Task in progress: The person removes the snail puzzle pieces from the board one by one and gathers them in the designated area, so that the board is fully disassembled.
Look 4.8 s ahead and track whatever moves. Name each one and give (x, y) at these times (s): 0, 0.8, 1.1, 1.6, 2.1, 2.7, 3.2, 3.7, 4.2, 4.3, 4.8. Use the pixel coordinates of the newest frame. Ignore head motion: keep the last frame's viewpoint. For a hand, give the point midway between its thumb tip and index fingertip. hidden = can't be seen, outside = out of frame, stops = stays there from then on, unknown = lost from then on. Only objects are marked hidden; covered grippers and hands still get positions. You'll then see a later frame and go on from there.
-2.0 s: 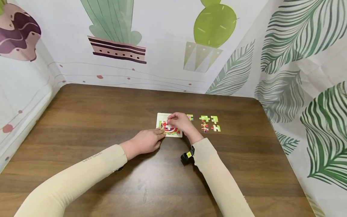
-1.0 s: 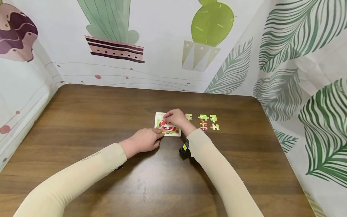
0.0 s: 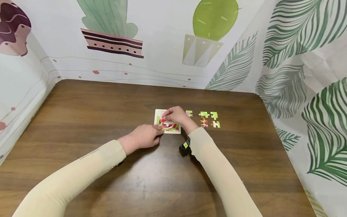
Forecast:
puzzle piece with red snail head: (162, 120) (162, 120) (162, 120) (162, 119) (165, 118) (178, 114) (185, 118) (188, 120) (189, 122) stops
right hand: (163, 118) (164, 117) (164, 117) (164, 117) (168, 116) (180, 113) (187, 115) (191, 118) stops

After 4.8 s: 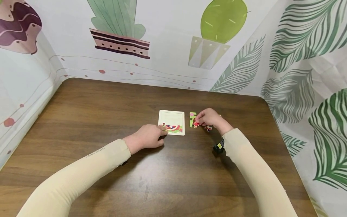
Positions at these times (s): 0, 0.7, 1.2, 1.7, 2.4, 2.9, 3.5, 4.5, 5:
right hand: (197, 121) (197, 121) (197, 122) (198, 117) (190, 120) (183, 120) (179, 122) (179, 124) (179, 125)

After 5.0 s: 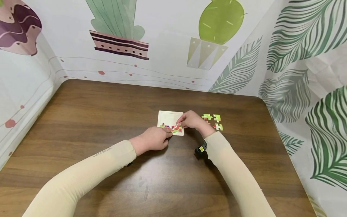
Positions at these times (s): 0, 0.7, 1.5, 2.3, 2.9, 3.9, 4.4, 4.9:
green and orange corner puzzle piece: (178, 128) (178, 128) (197, 126) (215, 134) (223, 136) stops
right hand: (178, 125) (179, 124) (199, 123) (217, 130) (224, 132) (221, 134) stops

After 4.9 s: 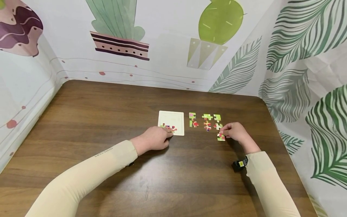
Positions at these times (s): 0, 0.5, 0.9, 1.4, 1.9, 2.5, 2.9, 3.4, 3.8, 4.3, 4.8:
left hand: (171, 138) (171, 138) (171, 138) (171, 138) (170, 138) (163, 137) stops
right hand: (222, 133) (221, 133) (222, 132) (218, 127) (200, 121) (181, 122) (176, 125) stops

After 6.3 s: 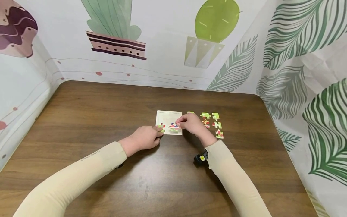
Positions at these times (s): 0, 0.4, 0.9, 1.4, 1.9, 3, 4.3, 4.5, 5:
puzzle piece with striped snail shell: (175, 127) (184, 127) (196, 129) (203, 133) (206, 133) stops
right hand: (177, 124) (187, 124) (199, 127) (207, 130) stops

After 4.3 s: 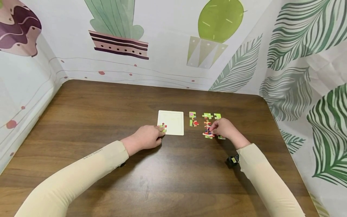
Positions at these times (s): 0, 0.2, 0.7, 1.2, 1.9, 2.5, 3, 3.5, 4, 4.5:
right hand: (211, 132) (211, 132) (212, 131) (201, 125) (178, 121) (169, 123) (167, 125) stops

